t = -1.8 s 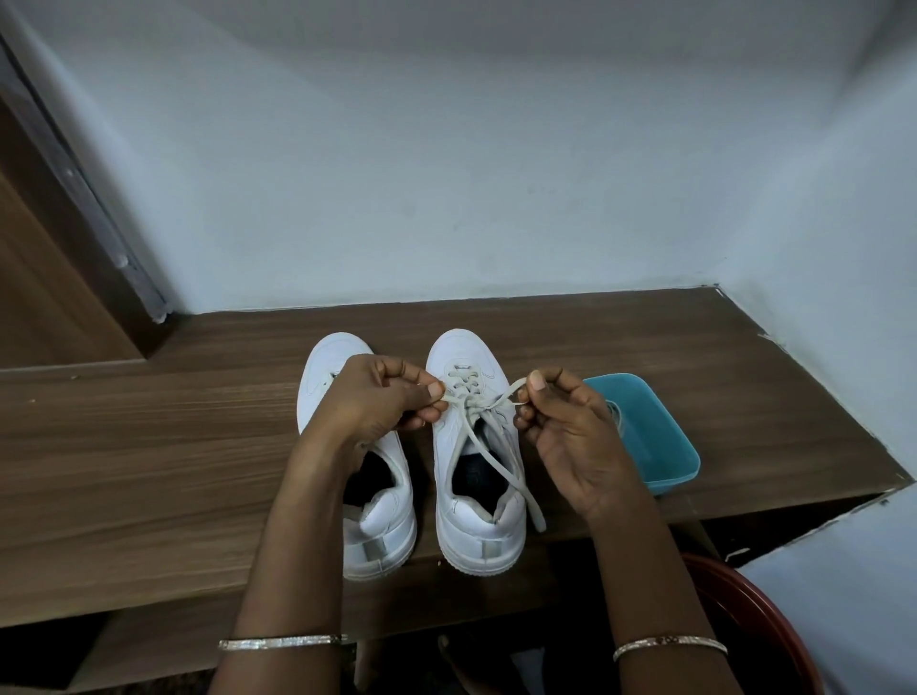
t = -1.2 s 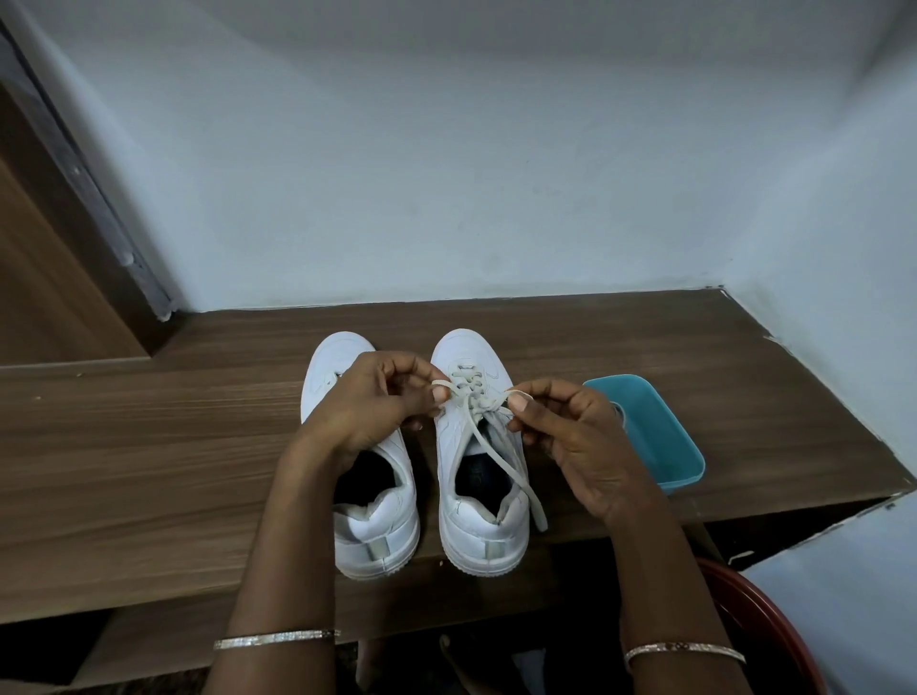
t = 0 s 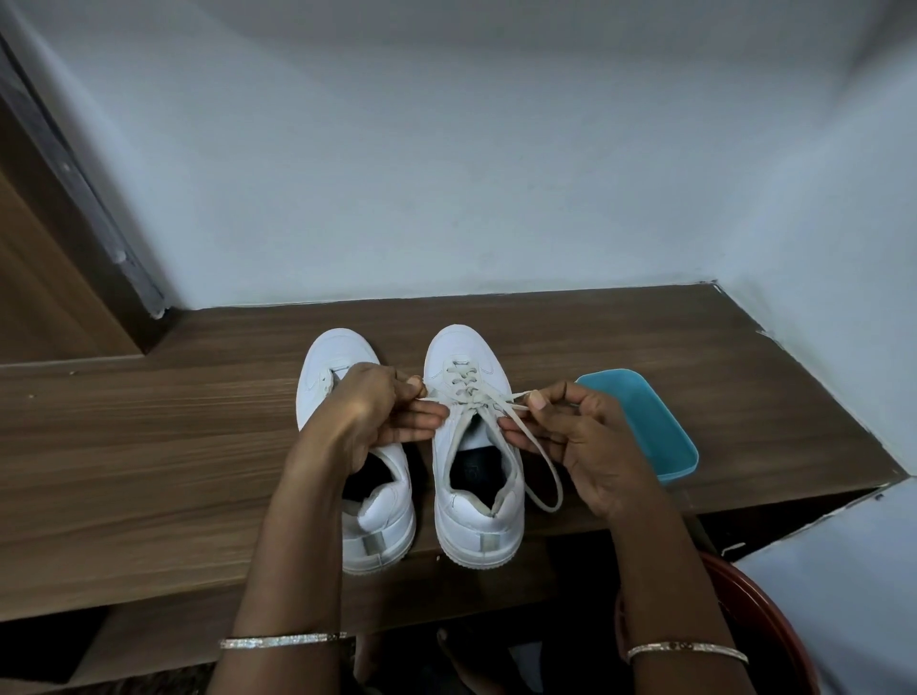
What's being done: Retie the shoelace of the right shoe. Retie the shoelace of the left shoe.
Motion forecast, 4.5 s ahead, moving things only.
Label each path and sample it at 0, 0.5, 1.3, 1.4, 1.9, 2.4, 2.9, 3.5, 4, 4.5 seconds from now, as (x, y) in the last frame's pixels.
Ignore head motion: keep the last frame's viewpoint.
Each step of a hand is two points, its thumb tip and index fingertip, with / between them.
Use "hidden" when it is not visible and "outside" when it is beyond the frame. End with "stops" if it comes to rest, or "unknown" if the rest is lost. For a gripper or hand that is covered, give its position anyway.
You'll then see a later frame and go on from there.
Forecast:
white sneaker with tied laces: (476, 449) (476, 449) (476, 449) (476, 449) (476, 449) (476, 449) (476, 449) (476, 449) (495, 445) (493, 444)
white shoelace tied in a bow: (479, 403) (463, 394) (436, 399) (436, 399) (453, 401) (467, 427) (482, 423) (512, 414) (531, 402) (523, 399)
left hand: (415, 385)/(427, 394) (419, 317)/(420, 393) (406, 379)/(414, 377) (403, 384)/(415, 382) (409, 502)/(427, 469) (412, 487)/(426, 460) (465, 451)/(445, 491) (469, 452)/(464, 446) (470, 378)/(469, 372) (465, 380)/(466, 379)
right hand: (526, 400)/(523, 405) (485, 390)/(476, 370) (443, 416)/(443, 393) (441, 412)/(445, 397) (473, 363)/(470, 372) (470, 376)/(479, 371) (536, 408)/(532, 401) (521, 441)/(529, 424) (610, 397)/(624, 405) (616, 407)/(622, 409)

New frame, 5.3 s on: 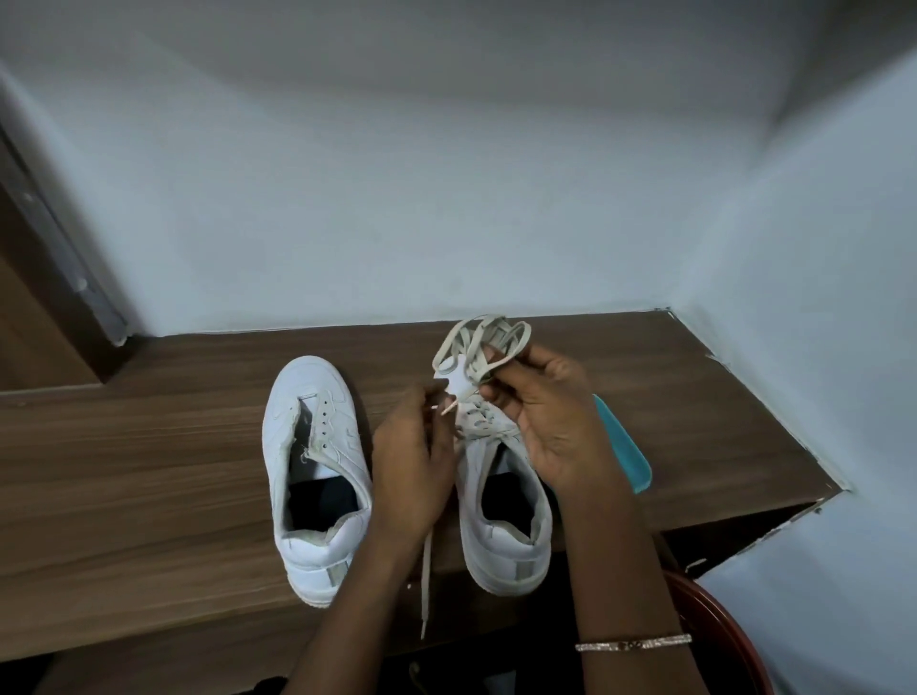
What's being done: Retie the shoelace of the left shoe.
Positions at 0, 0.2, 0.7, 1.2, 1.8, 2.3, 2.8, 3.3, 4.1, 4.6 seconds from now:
white sneaker with tied laces: (496, 476) (463, 476) stops
loose white shoelace: (480, 348) (426, 358) (353, 385) (356, 405) (313, 417) (281, 419) (304, 410) (287, 404) (280, 423) (294, 422)
left hand: (442, 396)/(445, 385) (360, 365)/(391, 353) (313, 370)/(328, 373) (209, 400)/(238, 410) (146, 463)/(111, 466) (336, 410)/(333, 360) (209, 403)/(230, 408) (153, 458)/(138, 442) (335, 418)/(346, 393) (340, 412)/(347, 411)
right hand: (482, 358)/(477, 352) (436, 365)/(433, 359) (391, 379)/(382, 375) (422, 362)/(416, 359) (408, 356)/(394, 349) (329, 401)/(320, 385) (377, 387)/(376, 385) (427, 354)/(417, 335) (342, 398)/(344, 399) (348, 390)/(350, 391)

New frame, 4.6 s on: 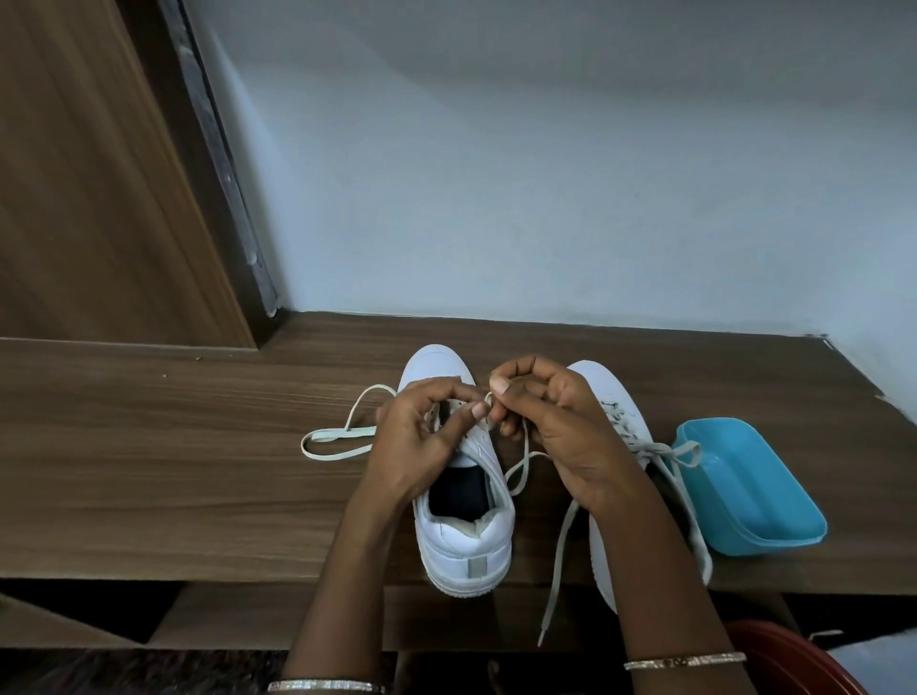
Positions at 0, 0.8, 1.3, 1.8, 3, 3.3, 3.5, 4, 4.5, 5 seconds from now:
loose white shoelace: (466, 408) (419, 395) (452, 395) (432, 403) (397, 415) stops
left hand: (481, 403)/(485, 402) (307, 406)/(313, 420) (427, 390)/(429, 360) (417, 409)/(423, 408) (407, 396)/(417, 393) (409, 397)/(416, 390) (410, 398)/(417, 390) (414, 397)/(418, 389) (418, 399)/(421, 392) (416, 388)/(426, 374)
right hand: (494, 382)/(493, 383) (598, 345)/(584, 332) (560, 348)/(540, 356) (504, 375)/(502, 366) (457, 389)/(455, 390) (445, 391)/(443, 395) (448, 390)/(441, 397) (442, 391)/(437, 396) (440, 392)/(435, 390) (444, 395)/(433, 386)

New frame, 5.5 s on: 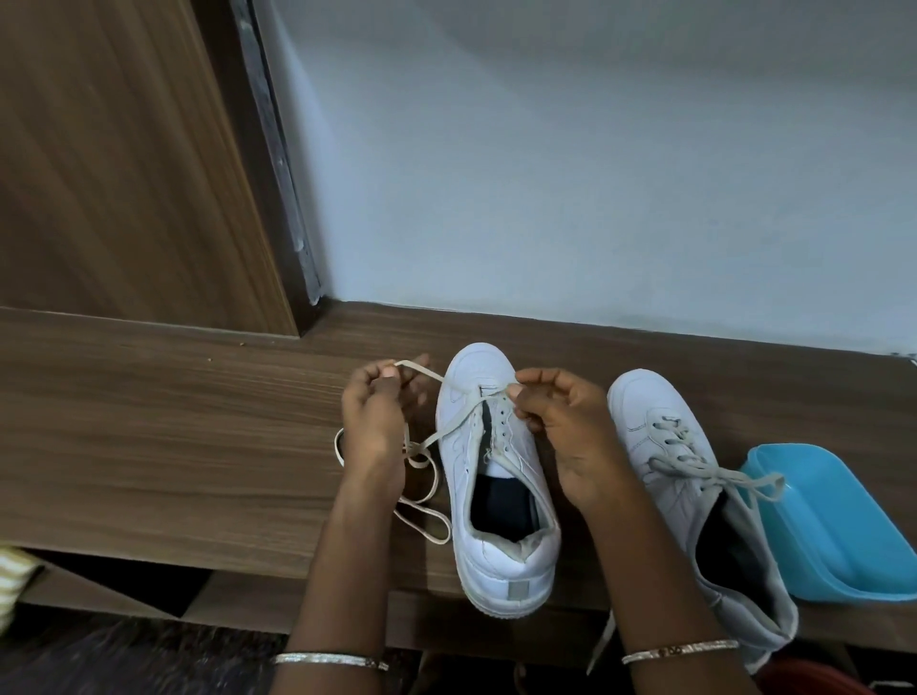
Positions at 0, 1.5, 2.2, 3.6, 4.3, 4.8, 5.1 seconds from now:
loose white shoelace: (437, 427) (435, 398) (463, 400) (491, 393) (419, 386) (439, 387) (433, 388)
left hand: (390, 374)/(399, 373) (254, 367)/(260, 371) (447, 393)/(443, 389) (453, 386)/(452, 404) (358, 348)/(377, 347) (328, 400)/(320, 395) (281, 409)/(276, 397)
right hand: (507, 394)/(513, 381) (595, 349)/(606, 334) (532, 382)/(532, 364) (558, 354)/(548, 351) (471, 366)/(456, 397) (627, 323)/(600, 338) (594, 336)/(579, 352)

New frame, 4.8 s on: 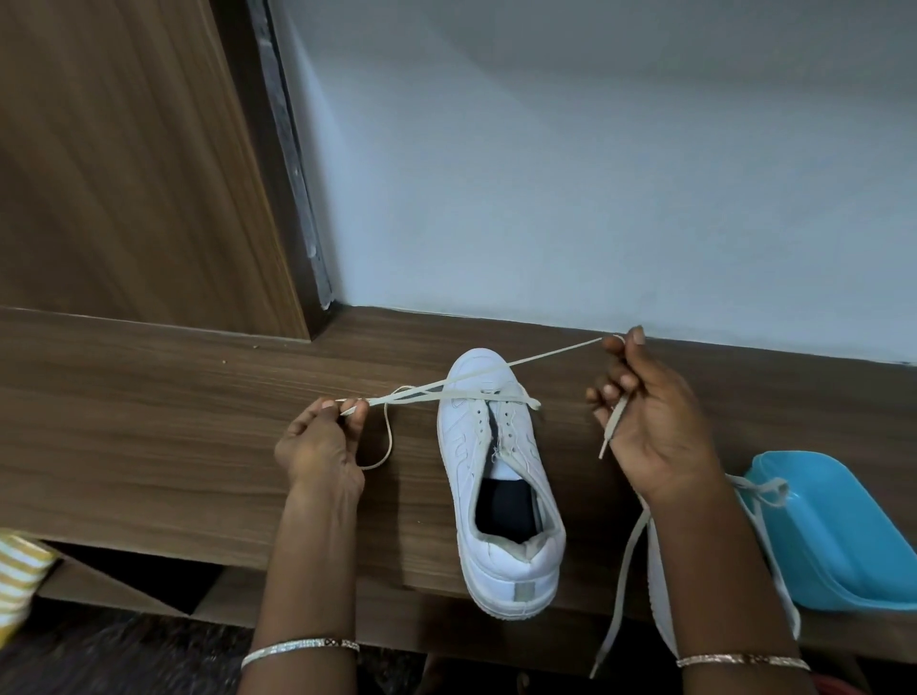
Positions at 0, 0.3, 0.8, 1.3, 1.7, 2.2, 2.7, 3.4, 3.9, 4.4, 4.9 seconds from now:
loose white shoelace: (444, 391) (439, 391) (382, 437) (466, 398) (459, 401) (428, 405) (372, 445) stops
left hand: (336, 403)/(329, 398) (291, 411)/(287, 400) (486, 388)/(503, 377) (445, 376)/(446, 358) (463, 365)/(473, 374) (425, 345)/(429, 354) (491, 381)/(487, 385) (479, 390)/(474, 395) (482, 397)/(473, 400) (492, 402)/(481, 405) (491, 394)/(485, 399)
right hand: (629, 330)/(603, 344) (597, 342)/(582, 358) (501, 388)/(492, 378) (540, 389)/(538, 373) (521, 382)/(523, 360) (464, 397)/(444, 374) (491, 411)/(504, 386) (519, 403)/(514, 420) (527, 401)/(512, 409) (534, 412)/(510, 404) (531, 400)/(511, 402)

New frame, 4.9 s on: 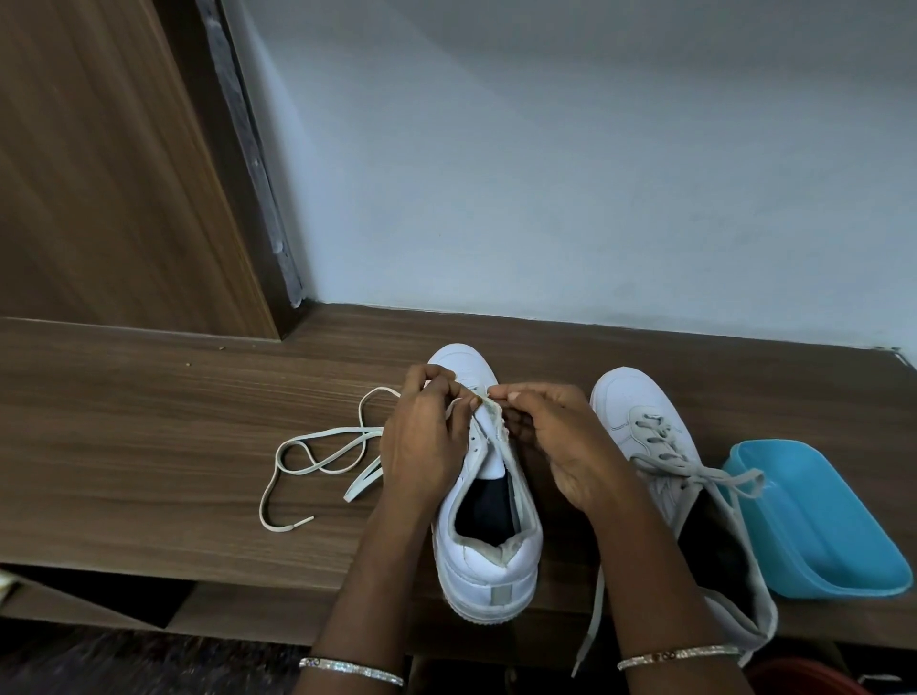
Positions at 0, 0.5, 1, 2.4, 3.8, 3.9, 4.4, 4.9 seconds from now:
loose white shoelace: (344, 447) (344, 446) (432, 402) (438, 404) (479, 399) (482, 398) (533, 378) (538, 379)
left hand: (467, 391)/(461, 396) (473, 389)/(467, 391) (354, 423)/(376, 386) (394, 390)/(403, 372) (439, 401)/(431, 411) (442, 395)/(438, 402) (444, 381)/(444, 399) (434, 374)/(441, 398)
right hand: (508, 395)/(487, 398) (499, 393)/(497, 395) (630, 332)/(628, 338) (500, 400)/(500, 390) (497, 399)/(502, 405) (508, 390)/(512, 398) (623, 332)/(609, 335) (654, 331)/(637, 336)

